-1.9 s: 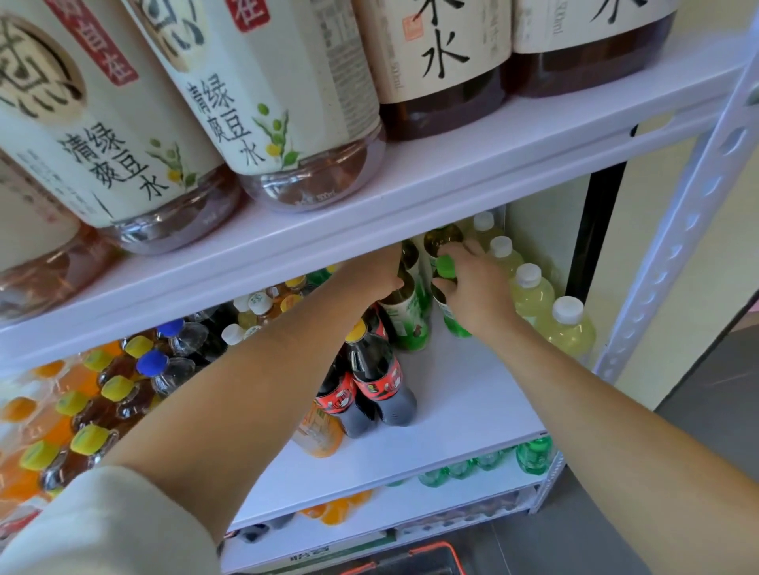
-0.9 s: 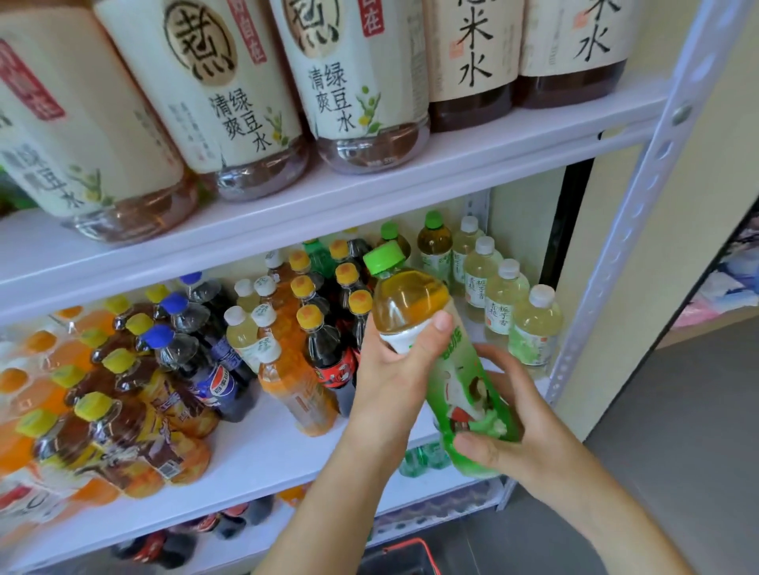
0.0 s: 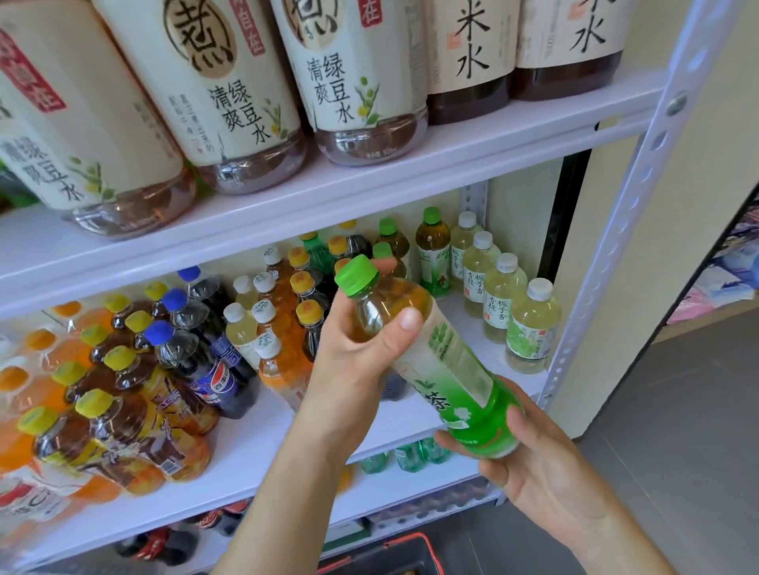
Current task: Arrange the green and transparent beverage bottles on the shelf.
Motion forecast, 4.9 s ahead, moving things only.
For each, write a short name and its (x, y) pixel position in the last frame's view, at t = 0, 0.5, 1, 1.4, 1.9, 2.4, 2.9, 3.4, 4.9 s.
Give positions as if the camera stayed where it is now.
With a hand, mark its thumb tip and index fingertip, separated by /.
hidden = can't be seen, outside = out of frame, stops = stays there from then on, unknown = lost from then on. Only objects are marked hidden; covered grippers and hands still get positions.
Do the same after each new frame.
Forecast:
green tea bottle with green cap: (433, 362) (432, 359) (448, 368) (437, 351) (448, 364) (412, 326) (408, 319) (411, 322) hidden
green tea bottle with green cap: (433, 251) (433, 251) (433, 251) (433, 251) (433, 251) (433, 251) (437, 261) (453, 284) (452, 354)
left hand: (425, 308)/(402, 263) (387, 285)/(380, 264) (407, 291)/(394, 266) (401, 282)/(392, 269) (441, 310)/(422, 297) (420, 288)/(396, 284) (401, 283)/(389, 265) (406, 275)/(394, 254) (441, 295)/(422, 276)
right hand: (497, 413)/(461, 388) (489, 388)/(452, 376) (487, 385)/(443, 436) (497, 378)/(461, 380) (488, 380)/(466, 400) (467, 282)/(456, 265) (431, 239)/(427, 218) (451, 257)/(445, 226) (480, 417)/(448, 375)

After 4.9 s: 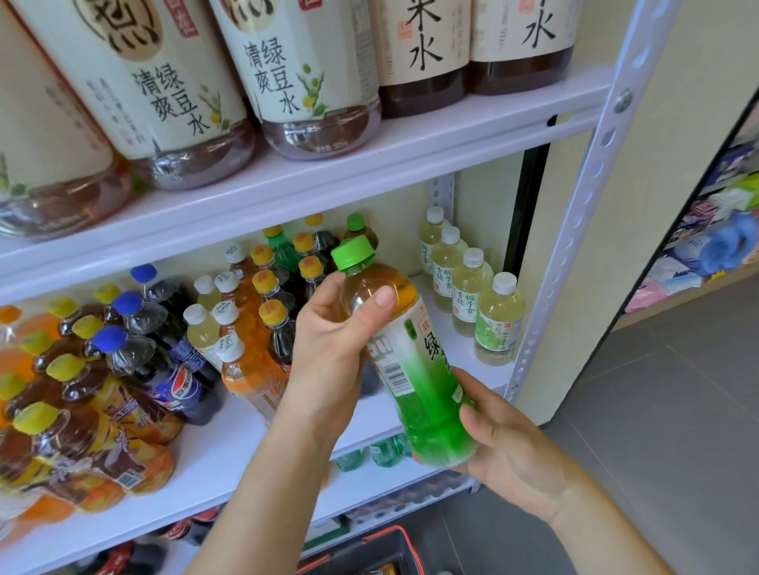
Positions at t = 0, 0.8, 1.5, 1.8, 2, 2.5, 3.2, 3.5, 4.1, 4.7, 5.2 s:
green tea bottle with green cap: (409, 353) (411, 348) (418, 333) (390, 339) (390, 335) (397, 326) (419, 351) stops
clear pale-yellow drink bottle with white cap: (499, 319) (499, 319) (499, 319) (499, 319) (499, 319) (499, 319) (515, 309) (493, 323) (473, 341) (471, 326) (461, 311)
left hand: (400, 293)/(385, 273) (416, 293)/(374, 277) (358, 312)/(344, 292) (326, 308)/(336, 300) (341, 305)/(343, 292) (348, 244)/(355, 245) (497, 304)/(514, 285) (478, 317)/(483, 301) (411, 293)/(415, 275) (401, 248)/(410, 253) (416, 268)/(392, 234)
right hand: (443, 414)/(414, 372) (421, 413)/(421, 369) (406, 368)/(414, 328) (388, 370)/(387, 332) (386, 367)/(382, 328) (391, 309)/(380, 307) (486, 365)/(479, 344) (487, 393)/(501, 362) (511, 353)/(448, 404) (519, 357)/(453, 371) (501, 370)/(461, 358)

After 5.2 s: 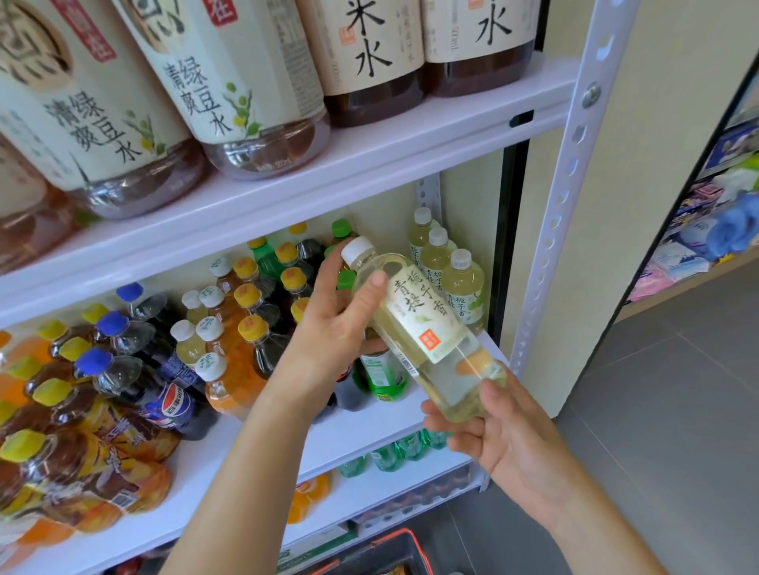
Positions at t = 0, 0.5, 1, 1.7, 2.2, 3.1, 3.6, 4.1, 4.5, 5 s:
green tea bottle with green cap: (382, 368) (382, 368) (382, 368) (382, 368) (382, 368) (382, 368) (382, 368) (382, 368) (382, 368) (407, 309)
clear pale-yellow drink bottle with white cap: (425, 330) (410, 326) (434, 307) (448, 317) (438, 335) (436, 323) (403, 266) (399, 261) (397, 257) (387, 246)
clear pale-yellow drink bottle with white cap: (464, 290) (464, 290) (464, 290) (464, 290) (464, 290) (464, 290) (462, 276) (459, 282) (450, 296) (457, 305)
left hand: (387, 281)/(366, 243) (380, 266)/(395, 262) (445, 272)/(411, 248) (431, 277)/(398, 250) (435, 282)/(421, 280) (437, 290)/(416, 282) (406, 242)/(399, 234) (377, 233)/(379, 229) (379, 233)/(372, 224) (353, 254)/(337, 259)
right hand: (478, 385)/(445, 368) (460, 394)/(445, 330) (414, 401)/(464, 320) (435, 397)/(481, 343) (444, 383)/(465, 318) (421, 373)/(451, 302) (445, 292)/(474, 249) (440, 295)/(475, 262) (430, 306)/(457, 279) (359, 349)/(377, 302)

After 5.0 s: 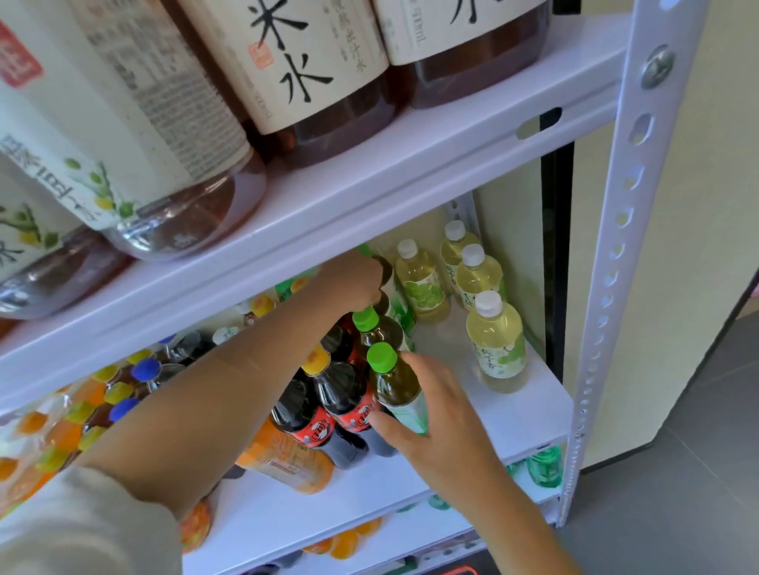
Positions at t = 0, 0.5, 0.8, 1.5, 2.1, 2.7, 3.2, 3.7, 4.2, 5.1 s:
green tea bottle with green cap: (402, 391) (410, 387) (412, 381) (412, 408) stops
clear pale-yellow drink bottle with white cap: (497, 341) (497, 341) (497, 341) (490, 332) (452, 371) (432, 488) (392, 490) (399, 479) stops
left hand: (376, 282)/(359, 289) (384, 284)/(382, 273) (394, 301)/(375, 268) (403, 290)/(395, 279) (493, 400)/(451, 314) (363, 366)/(419, 353) (364, 378)/(409, 355) (362, 361)/(433, 340) (358, 363)/(412, 338) (382, 370)/(375, 317)
right hand: (372, 408)/(395, 347) (401, 401)/(408, 345) (398, 406)/(414, 337) (467, 356)/(504, 301) (424, 404)/(472, 305) (458, 548)/(396, 511) outside/(432, 460) outside/(424, 482) outside/(477, 454) outside/(440, 482)

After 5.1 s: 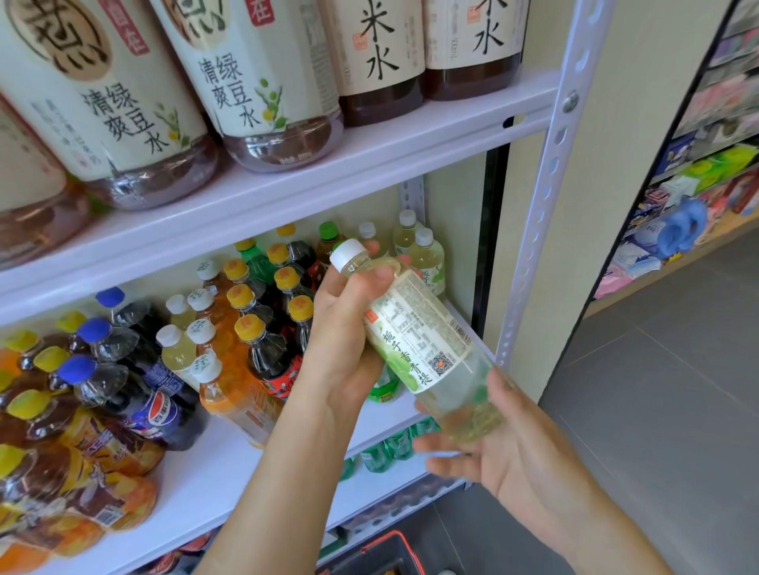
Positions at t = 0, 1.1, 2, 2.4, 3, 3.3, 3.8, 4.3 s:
clear pale-yellow drink bottle with white cap: (421, 341) (419, 285) (402, 276) (399, 272) (376, 247) stops
clear pale-yellow drink bottle with white cap: (427, 262) (427, 262) (425, 258) (436, 293) (448, 356) (436, 368) (428, 336) (400, 343)
left hand: (402, 278)/(387, 250) (414, 264)/(402, 264) (386, 253)/(381, 256) (408, 251)/(403, 232) (451, 323)/(449, 306) (429, 334)/(438, 324) (398, 295)/(417, 287) (378, 277)/(387, 273)
right hand: (481, 388)/(431, 367) (444, 351)/(459, 303) (412, 266)/(436, 246) (416, 309)/(443, 271) (462, 301)/(441, 274) (474, 326)/(448, 287) (475, 355)/(411, 364) (462, 379)/(448, 343)

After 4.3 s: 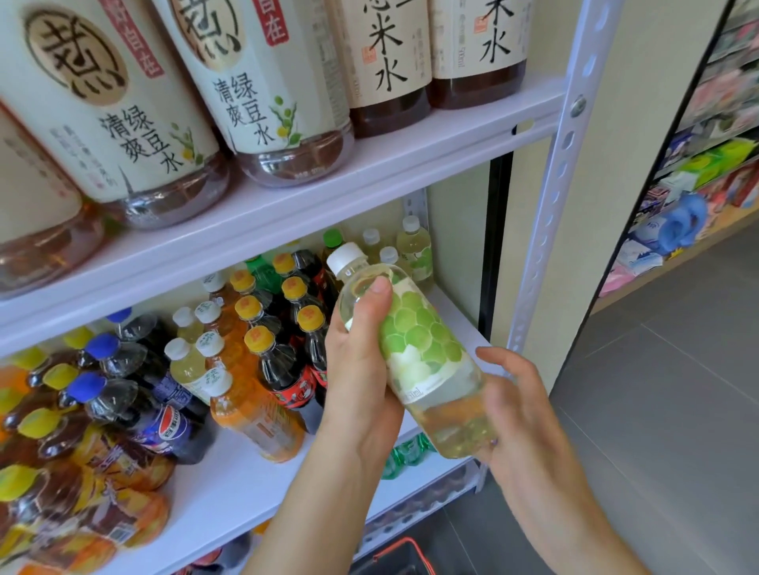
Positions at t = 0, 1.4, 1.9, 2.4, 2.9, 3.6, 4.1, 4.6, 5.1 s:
clear pale-yellow drink bottle with white cap: (415, 352) (413, 349) (414, 348) (433, 337) (438, 340) (460, 346) (450, 310) (413, 305) (417, 309)
left hand: (391, 287)/(397, 281) (399, 283)/(390, 269) (367, 277)/(393, 287) (420, 285)/(418, 286) (406, 288)/(440, 289) (421, 264)/(424, 258) (450, 275)/(425, 273) (414, 287)/(395, 280) (425, 236)/(421, 224)
right hand: (483, 389)/(462, 351) (437, 426)/(450, 357) (441, 429)/(443, 329) (456, 407)/(456, 340) (456, 418)/(449, 340) (474, 400)/(464, 356) (458, 353)/(470, 319) (408, 322)/(408, 287) (429, 324)/(435, 295)

